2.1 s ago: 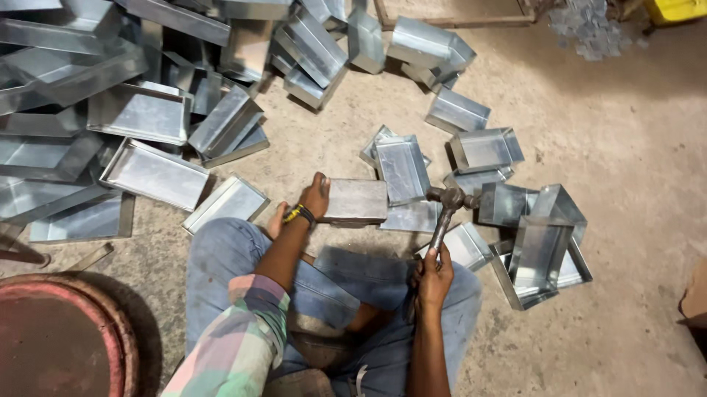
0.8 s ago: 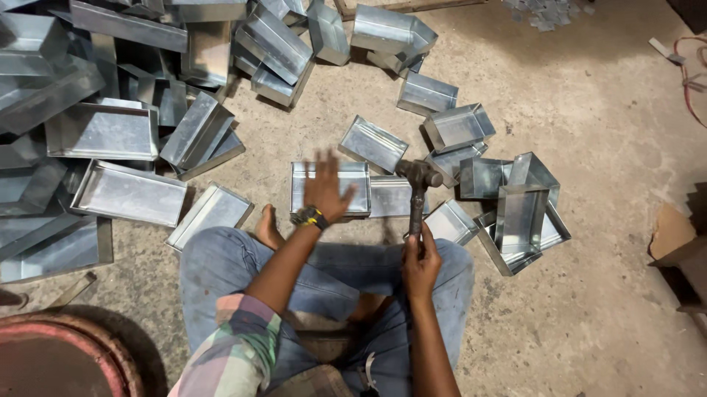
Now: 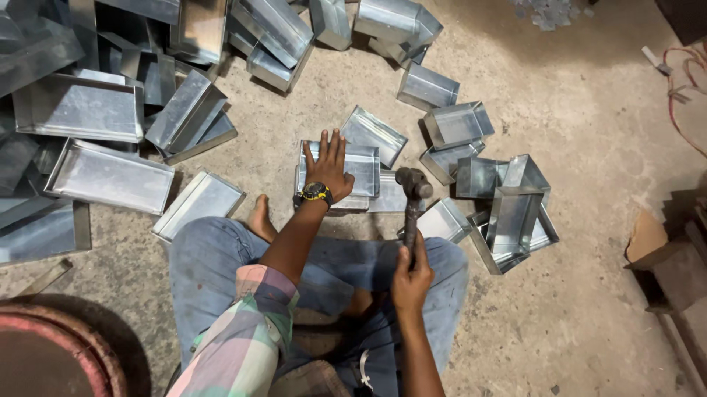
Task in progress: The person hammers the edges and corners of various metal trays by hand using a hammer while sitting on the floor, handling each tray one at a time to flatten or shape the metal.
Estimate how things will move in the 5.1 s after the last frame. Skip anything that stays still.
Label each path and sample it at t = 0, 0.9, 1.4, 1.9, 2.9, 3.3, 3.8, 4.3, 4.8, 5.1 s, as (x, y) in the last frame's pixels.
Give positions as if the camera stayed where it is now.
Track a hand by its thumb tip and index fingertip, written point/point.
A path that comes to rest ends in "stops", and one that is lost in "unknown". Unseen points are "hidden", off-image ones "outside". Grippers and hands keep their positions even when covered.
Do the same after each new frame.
ball-peen hammer: (411, 223) (398, 204) (401, 213) (419, 209) (393, 210) (399, 217) (417, 216) (410, 212) (581, 236) (408, 200)
rectangular sheet-metal tray: (340, 170) (328, 192) (334, 195) (339, 181) (334, 176) (333, 178) (329, 197) (327, 189) stops
left hand: (347, 176)/(339, 135) (340, 203)/(331, 158) (327, 166)/(322, 157) (350, 188)/(335, 143) (348, 184)/(336, 139) (349, 184)/(336, 138) (344, 212)/(334, 162) (326, 164)/(328, 162) (336, 188)/(329, 168) (333, 189)/(328, 171)
right hand: (402, 248)/(413, 232) (394, 228)/(405, 210) (400, 233)/(409, 218) (413, 234)/(423, 217) (395, 236)/(408, 217) (396, 242)/(407, 225) (400, 233)/(418, 211) (410, 237)/(419, 219) (495, 251)/(526, 221) (410, 221)/(420, 201)

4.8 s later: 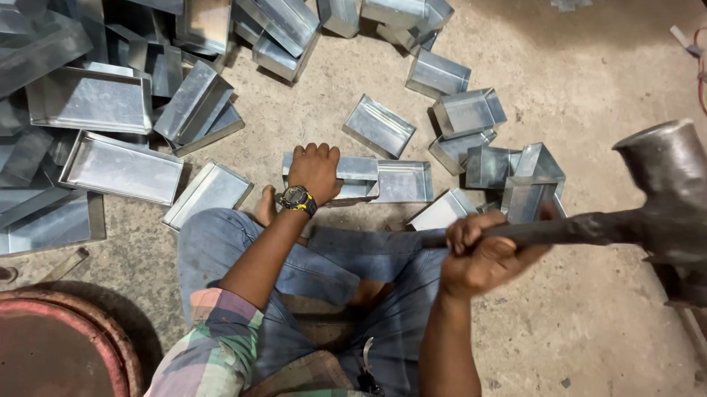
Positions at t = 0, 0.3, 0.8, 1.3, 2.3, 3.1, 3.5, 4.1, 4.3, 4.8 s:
ball-peen hammer: (585, 229) (410, 192) (395, 199) (414, 197) (353, 202) (366, 202) (358, 208) (350, 209) (364, 205) (405, 214)
rectangular sheet-metal tray: (331, 176) (330, 178) (327, 176) (332, 177) (362, 172) (359, 170) (357, 171) (358, 166) (361, 166) (334, 174)
left hand: (338, 180)/(331, 159) (336, 180)/(330, 162) (334, 180)/(330, 161) (326, 179)/(318, 150) (322, 187)/(310, 169) (323, 186)/(311, 166) (320, 185)/(309, 165) (318, 182)/(310, 163) (319, 179)/(310, 160) (322, 165)/(320, 151)
right hand: (496, 244)/(529, 214) (412, 213)/(422, 193) (401, 227)/(409, 205) (411, 227)/(422, 204) (352, 224)/(363, 200) (358, 231)/(371, 201) (356, 235)/(366, 205) (352, 234)/(364, 207) (360, 238)/(373, 210) (399, 248)/(416, 219)

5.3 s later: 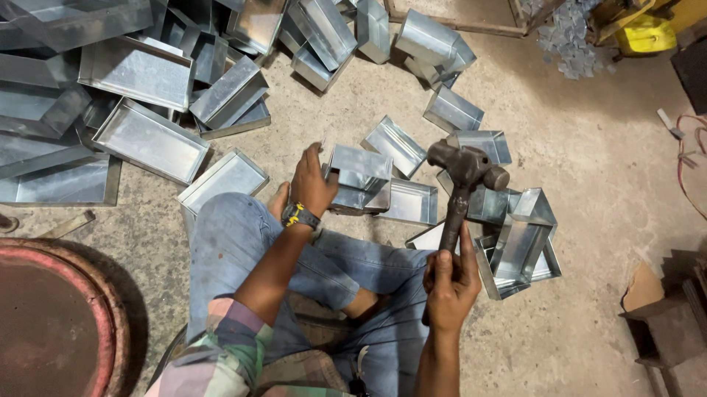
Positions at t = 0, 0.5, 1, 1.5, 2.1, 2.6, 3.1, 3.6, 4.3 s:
ball-peen hammer: (455, 215) (414, 200) (498, 214) (425, 212) (406, 220) (451, 203) (403, 201) (409, 214) (409, 222)
rectangular sheet-metal tray: (360, 178) (361, 177) (341, 184) (341, 186) (342, 187) (377, 180) (375, 172) (356, 182) (357, 179)
left hand: (328, 172)/(326, 147) (327, 176)/(328, 164) (345, 181)/(346, 169) (342, 180)/(344, 170) (345, 178)/(347, 168) (351, 189)/(347, 169) (352, 178)/(353, 161) (361, 174)/(364, 164) (319, 187)/(308, 166)
right hand: (441, 249)/(463, 223) (415, 227)/(428, 202) (474, 250)/(506, 223) (416, 240)/(433, 217) (399, 243)/(415, 220) (434, 244)/(459, 209) (407, 237)/(422, 206) (413, 236)/(423, 218) (402, 248)/(416, 228)

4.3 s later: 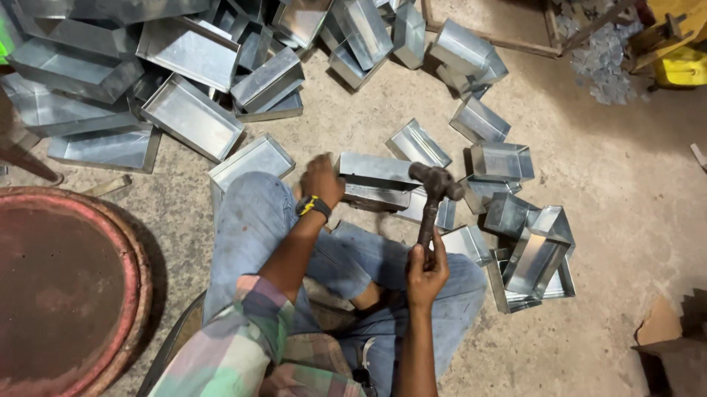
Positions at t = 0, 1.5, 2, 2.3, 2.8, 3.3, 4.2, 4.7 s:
ball-peen hammer: (428, 223) (406, 228) (403, 214) (416, 229) (399, 209) (412, 222) (447, 226) (458, 223)
rectangular sheet-metal tray: (379, 176) (368, 183) (374, 176) (372, 157) (365, 148) (362, 171) (367, 224) (382, 182)
left hand: (341, 180)/(334, 158) (378, 200)/(361, 199) (402, 185)/(357, 151) (368, 163)/(343, 132) (343, 158)/(340, 152) (340, 170)/(333, 156) (371, 228)/(349, 210) (390, 219)/(352, 177)
right hand: (417, 247)/(433, 230) (400, 249)/(412, 234) (400, 228)/(405, 221) (409, 239)/(417, 230) (397, 225)/(409, 211) (405, 232)/(416, 221) (429, 243)/(441, 227) (447, 241)/(458, 222)

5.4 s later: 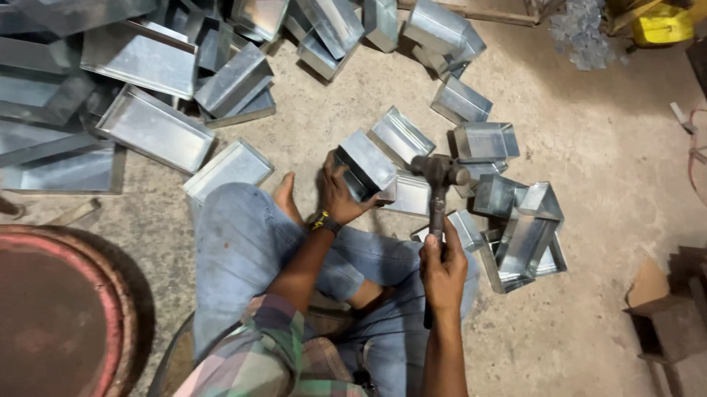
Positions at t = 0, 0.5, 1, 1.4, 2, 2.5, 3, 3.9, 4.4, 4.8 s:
ball-peen hammer: (436, 215) (429, 246) (443, 254) (432, 249) (426, 242) (432, 247) (452, 234) (423, 216) (452, 233) (434, 232)
rectangular sheet-metal tray: (401, 137) (401, 137) (401, 137) (401, 137) (402, 151) (390, 163) (376, 175) (374, 174) (381, 172) (356, 161)
left hand: (374, 199)/(344, 165) (367, 198)/(354, 152) unknown
right hand: (425, 237)/(435, 217) (424, 251)/(424, 247) (439, 258)/(437, 253) (428, 256)/(428, 249) (418, 249)/(429, 242) (424, 249)/(423, 247) (445, 252)/(453, 237) (422, 231)/(426, 220) (449, 239)/(446, 230) (433, 241)/(430, 230)

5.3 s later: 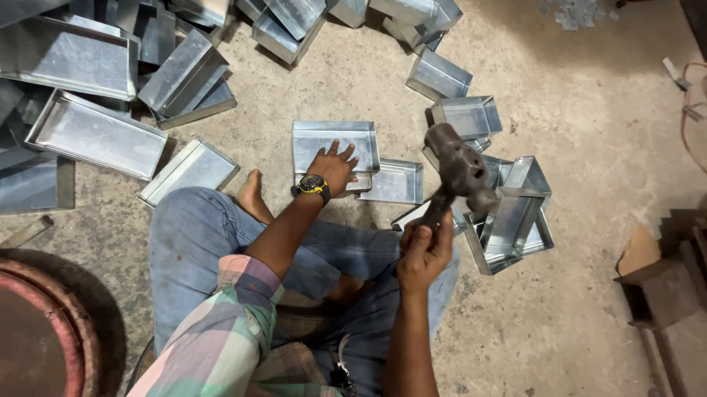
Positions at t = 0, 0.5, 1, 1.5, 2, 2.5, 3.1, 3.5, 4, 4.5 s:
ball-peen hammer: (437, 210) (425, 209) (401, 211) (393, 209) (537, 260) (420, 209) (390, 200) (452, 238) (321, 194) (345, 198)
rectangular sheet-metal tray: (335, 148) (330, 176) (322, 189) (330, 183) (336, 170) (336, 171) (334, 172) (333, 173) (345, 173) (344, 164)
left hand: (354, 181)/(355, 160) (350, 208)/(350, 188) (352, 187)/(338, 168) (331, 156)/(326, 152) (339, 176)/(342, 155) (335, 164)/(339, 156) (338, 170)/(340, 148) (293, 182)/(275, 154) (305, 177)/(301, 160) (305, 179)/(300, 158)
right hand: (420, 227)/(436, 205) (414, 225)/(428, 204) (395, 226)/(405, 210) (387, 218)/(402, 201) (476, 258)/(498, 231) (405, 222)/(405, 221) (396, 212)/(388, 215) (426, 255)/(420, 245) (325, 215)/(335, 214) (341, 220)/(346, 221)

